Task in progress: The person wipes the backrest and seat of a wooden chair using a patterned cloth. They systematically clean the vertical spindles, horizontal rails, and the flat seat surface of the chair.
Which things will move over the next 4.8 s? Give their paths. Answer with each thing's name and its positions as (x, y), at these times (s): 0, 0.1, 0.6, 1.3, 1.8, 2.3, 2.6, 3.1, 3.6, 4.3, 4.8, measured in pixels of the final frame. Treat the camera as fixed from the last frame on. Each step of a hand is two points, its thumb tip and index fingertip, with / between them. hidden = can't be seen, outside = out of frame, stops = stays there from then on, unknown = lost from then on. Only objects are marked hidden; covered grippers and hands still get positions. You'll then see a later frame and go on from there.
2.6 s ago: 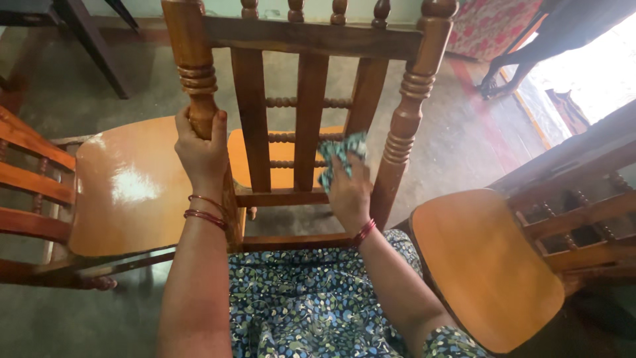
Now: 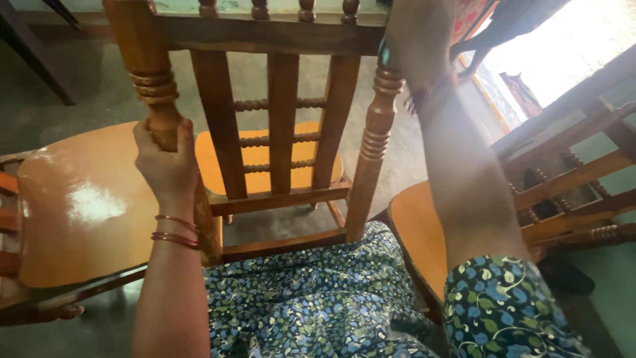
green patterned cloth: hidden (394, 17) (372, 174) (379, 100) (361, 153) (388, 201) (373, 151) (365, 201) (239, 191) (236, 211) (279, 240)
wooden chair with slatted back: (278, 149) (277, 148) (279, 146) (276, 146) (276, 142) (278, 144) (278, 143) (276, 141) (271, 144) (259, 153) (261, 156)

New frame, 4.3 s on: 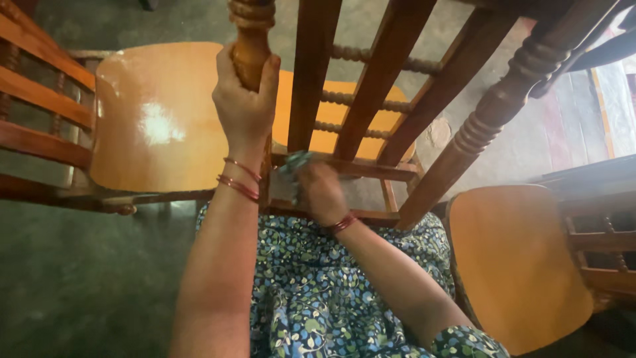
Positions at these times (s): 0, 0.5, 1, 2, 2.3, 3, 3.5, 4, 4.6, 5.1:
green patterned cloth: (295, 166) (329, 207) (326, 206) (361, 119) (332, 21) (331, 137) (345, 70) (345, 119) (413, 92) (433, 80)
right hand: (300, 185)/(298, 172) (340, 212)/(334, 202) (307, 213)/(311, 205) (363, 140)/(371, 113) (295, 69)/(319, 24) (335, 153)/(337, 140) (321, 99)/(332, 68) (341, 147)/(351, 107) (398, 124)/(406, 92) (405, 118)/(444, 80)

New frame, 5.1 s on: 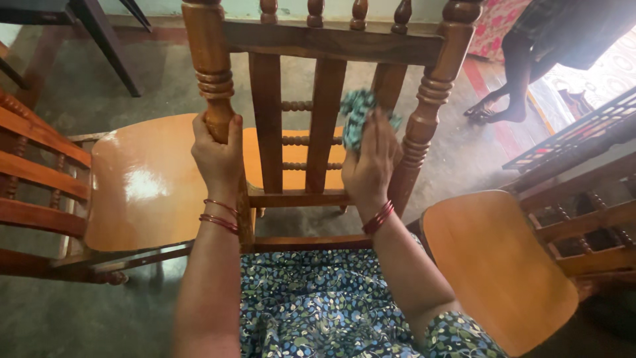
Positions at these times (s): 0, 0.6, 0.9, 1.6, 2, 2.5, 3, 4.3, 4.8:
green patterned cloth: (362, 114) (338, 144) (324, 57) (406, 58) (446, 41) (408, 152) (445, 133) (413, 163) (392, 197)
right hand: (350, 146)/(369, 113) (328, 168)/(338, 142) (301, 86)/(323, 53) (378, 90)/(410, 41) (425, 51)/(480, 7) (399, 167)/(400, 141) (416, 148)/(481, 110) (389, 166)/(458, 130) (377, 199)/(421, 176)

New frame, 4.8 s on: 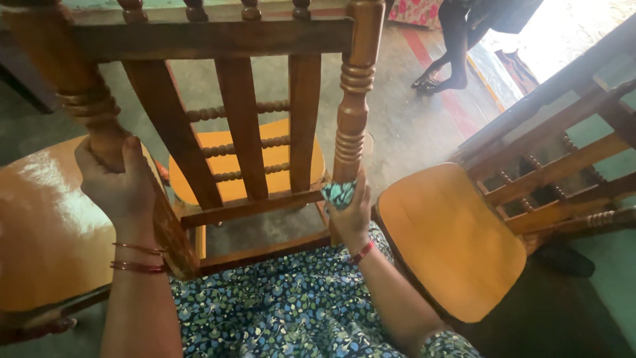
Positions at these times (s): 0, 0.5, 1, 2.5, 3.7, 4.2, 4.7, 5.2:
green patterned cloth: (340, 195) (351, 207) (349, 123) (367, 44) (400, 89) (312, 163) (324, 174) (315, 167)
wooden chair with slatted back: (250, 154) (251, 157) (250, 160) (238, 161) (264, 139) (233, 131) (242, 143) (243, 136)
left hand: (132, 142)/(110, 139) (131, 138)/(106, 133) (132, 138)/(105, 137) (131, 140)/(102, 138) (231, 89)/(167, 66) (274, 140)/(194, 104) (270, 187)/(208, 148) (283, 189)/(232, 164)
right hand: (326, 200)/(365, 169) (334, 205)/(381, 175) (334, 140)/(372, 112) (352, 15)/outside (379, 76)/(404, 60) (287, 158)/(293, 147) (326, 163)/(322, 153) (317, 147)/(312, 149)

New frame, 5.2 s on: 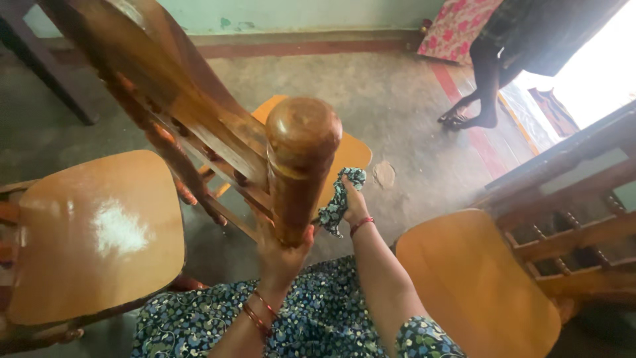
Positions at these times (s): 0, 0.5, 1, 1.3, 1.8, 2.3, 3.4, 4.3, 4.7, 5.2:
green patterned cloth: (342, 197) (332, 212) (321, 250) (358, 217) (351, 248) (316, 254) (284, 220) (304, 258) (280, 212) (338, 164)
wooden chair with slatted back: (273, 164) (250, 168) (239, 207) (247, 206) (249, 215) (241, 221) (250, 209) stops
left hand: (312, 228)/(262, 199) (273, 236)/(244, 209) (207, 256)/(173, 239) (209, 248)/(179, 232) (177, 242)/(156, 214) (170, 246)/(144, 216) (270, 260)/(253, 238) (286, 279)/(265, 235) (295, 276)/(267, 236) (296, 280)/(275, 240)
right hand: (345, 176)/(339, 178) (330, 201)/(332, 196) (322, 226)/(324, 229) (354, 200)/(365, 205) (356, 250)/(364, 243) (307, 267)/(320, 236) (270, 235)/(259, 223) (282, 285)/(274, 270) (270, 223)/(258, 216) (343, 176)/(331, 162)

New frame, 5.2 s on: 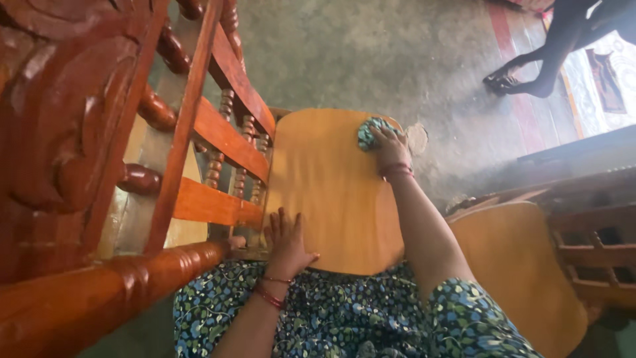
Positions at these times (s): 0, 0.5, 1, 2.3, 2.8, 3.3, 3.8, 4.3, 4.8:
green patterned cloth: (376, 133) (348, 249) (358, 163) (375, 160) (389, 139) (373, 213) (245, 181) (241, 210) (262, 179)
wooden chair with slatted back: (275, 179) (271, 183) (270, 176) (276, 177) (274, 175) (279, 175) (260, 185) (259, 180) (258, 179)
left hand: (317, 257)/(299, 213) (310, 256)/(297, 215) (314, 252)/(297, 210) (317, 231)/(298, 203) (315, 230)/(297, 201) (316, 229)/(299, 201) (259, 218)/(251, 220) (241, 217)/(242, 201) (234, 207)/(244, 198)
right hand: (379, 148)/(367, 130) (342, 270)/(326, 251) (363, 171)/(356, 155) (375, 168)/(378, 161) (389, 150)/(394, 148) (373, 233)/(371, 229) (267, 198)/(257, 171) (245, 224)/(239, 205) (268, 198)/(266, 173)

